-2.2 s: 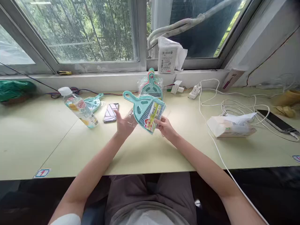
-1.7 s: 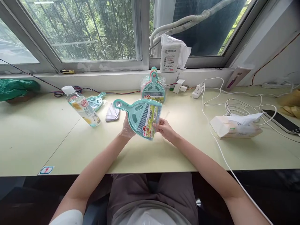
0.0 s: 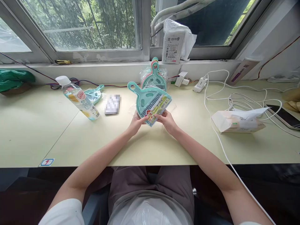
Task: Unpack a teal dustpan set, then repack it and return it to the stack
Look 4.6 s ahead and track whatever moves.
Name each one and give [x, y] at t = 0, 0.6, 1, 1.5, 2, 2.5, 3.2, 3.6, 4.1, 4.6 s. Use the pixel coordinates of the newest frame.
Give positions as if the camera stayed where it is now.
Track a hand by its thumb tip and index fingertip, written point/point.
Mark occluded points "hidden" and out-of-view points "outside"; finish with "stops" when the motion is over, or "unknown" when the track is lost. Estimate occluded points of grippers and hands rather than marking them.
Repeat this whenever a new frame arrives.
left hand: [149, 116]/[146, 108] [145, 115]/[142, 104] [140, 112]/[144, 108] [141, 114]/[146, 111] [144, 120]/[149, 119] [145, 122]/[149, 119] [144, 109]/[136, 99] [145, 113]/[144, 111] [139, 108]/[139, 111] [141, 108]/[138, 110]
right hand: [154, 115]/[155, 110] [163, 107]/[161, 108] [169, 106]/[167, 97] [166, 106]/[162, 104] [167, 106]/[163, 104] [163, 109]/[164, 101] [164, 106]/[166, 102] [165, 106]/[167, 102] [163, 107]/[166, 104] [163, 107]/[167, 104]

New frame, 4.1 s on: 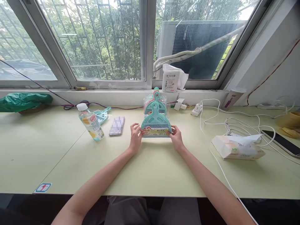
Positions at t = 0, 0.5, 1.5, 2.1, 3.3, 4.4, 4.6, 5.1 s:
bagged teal dustpan and brush set: [156, 123] [156, 122] [155, 109] stops
teal dustpan: [101, 116] [101, 116] [101, 116] [101, 116] [99, 115] [153, 130] [159, 132] [150, 130]
teal hand brush: [101, 116] [101, 116] [101, 116] [101, 116] [99, 115] [152, 129] [157, 130] [148, 128]
colorful paper label card: hidden hidden hidden hidden hidden hidden [165, 135] [158, 134]
clear plastic bag: [101, 117] [101, 117] [101, 117] [101, 117] [99, 116] [154, 130] [161, 132] [152, 131]
left hand: [144, 131]/[144, 133] [145, 130]/[142, 132] [145, 115]/[144, 115] [145, 117]/[144, 113] [114, 114]/[113, 115] [140, 126]/[147, 126] [139, 127]/[149, 128] [140, 131]/[141, 125]
right hand: [166, 131]/[168, 127] [165, 130]/[169, 128] [164, 115]/[165, 112] [164, 116]/[166, 111] [163, 115]/[165, 109] [163, 136]/[160, 135] [161, 143]/[154, 144] [160, 142]/[155, 140]

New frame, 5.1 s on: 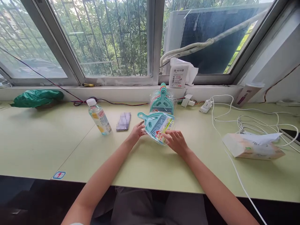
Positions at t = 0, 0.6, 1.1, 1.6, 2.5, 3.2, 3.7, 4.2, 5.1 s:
teal dustpan: [157, 126] [158, 124] [162, 127] [169, 124] [160, 127] [160, 141] [163, 146] [154, 138] [158, 136]
teal hand brush: [155, 124] [156, 123] [159, 126] [167, 121] [158, 126] [159, 138] [163, 140] [191, 134] [184, 138]
colorful paper label card: [165, 130] [164, 127] [167, 132] [174, 127] [173, 125] [196, 125] stops
clear plastic bag: [158, 126] [160, 126] [163, 130] [124, 117] [119, 121] stops
left hand: [146, 127]/[148, 121] [146, 127]/[146, 120] [149, 129]/[150, 122] [124, 123]/[115, 115] [150, 128]/[151, 125] [154, 131]/[156, 131] [155, 132]/[159, 133] [144, 129]/[146, 128] [146, 131]/[143, 137]
right hand: [166, 138]/[161, 136] [171, 128]/[171, 124] [169, 129]/[172, 127] [176, 127]/[180, 124] [175, 124]/[173, 128] [164, 133]/[165, 135] [166, 132]/[166, 137] [192, 123]/[189, 128] [181, 133]/[182, 132]

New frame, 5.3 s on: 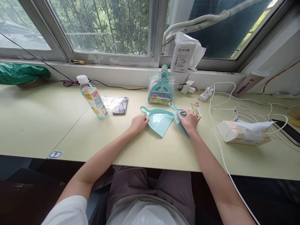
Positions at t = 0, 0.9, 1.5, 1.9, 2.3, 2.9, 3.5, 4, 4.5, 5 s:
teal dustpan: [159, 121] [166, 122] stops
teal hand brush: [180, 119] [164, 123] stops
left hand: [148, 118]/[145, 127] [153, 125]/[156, 123] [152, 124]/[156, 124] [153, 125]/[158, 124] [153, 124]/[159, 123] stops
right hand: [179, 114]/[180, 114] [162, 123]/[161, 122] [163, 121]/[161, 122] [164, 122]/[161, 122] [164, 122]/[161, 122] [163, 122]/[161, 122] [163, 123]/[161, 122] [163, 123]/[161, 122] [163, 122]/[161, 121] [164, 122]/[160, 118]

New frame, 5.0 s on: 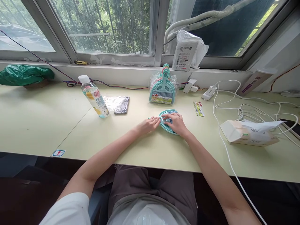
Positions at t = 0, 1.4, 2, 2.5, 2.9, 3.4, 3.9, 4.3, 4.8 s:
teal dustpan: [170, 122] [171, 122] [170, 121] [158, 116] [157, 118] [154, 115] [156, 117] stops
teal hand brush: [168, 121] [169, 122] [170, 118] [157, 115] [157, 117] [153, 114] [155, 115] stops
colorful paper label card: [199, 109] [199, 109] [199, 109] [199, 109] [199, 109] [191, 108] [190, 110] [184, 109] [162, 124]
left hand: [153, 123]/[160, 121] [155, 124]/[159, 123] [165, 126]/[166, 112] [156, 119]/[152, 111] [149, 113]/[151, 110] [149, 115]/[147, 111] [151, 117]/[150, 112] stops
right hand: [165, 121]/[161, 117] [165, 122]/[163, 121] [168, 115]/[168, 112] [169, 116]/[166, 110] [187, 115]/[190, 112] [189, 115]/[190, 112] [192, 114]/[197, 108] [187, 108]/[188, 105] [167, 119]/[166, 116]

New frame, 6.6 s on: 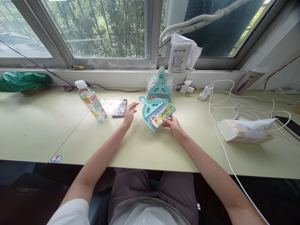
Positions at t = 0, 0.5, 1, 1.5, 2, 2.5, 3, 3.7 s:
clear plastic bag: [114, 106] [115, 104] [127, 109] [127, 105] [132, 101] [136, 99] [145, 97] [146, 97]
left hand: [135, 108]/[139, 104] [120, 110]/[125, 105] [126, 108]/[130, 112] [128, 112]/[129, 112] [126, 106]/[127, 104] [135, 108]/[137, 105] [143, 112]/[146, 112] [136, 104]/[137, 102]

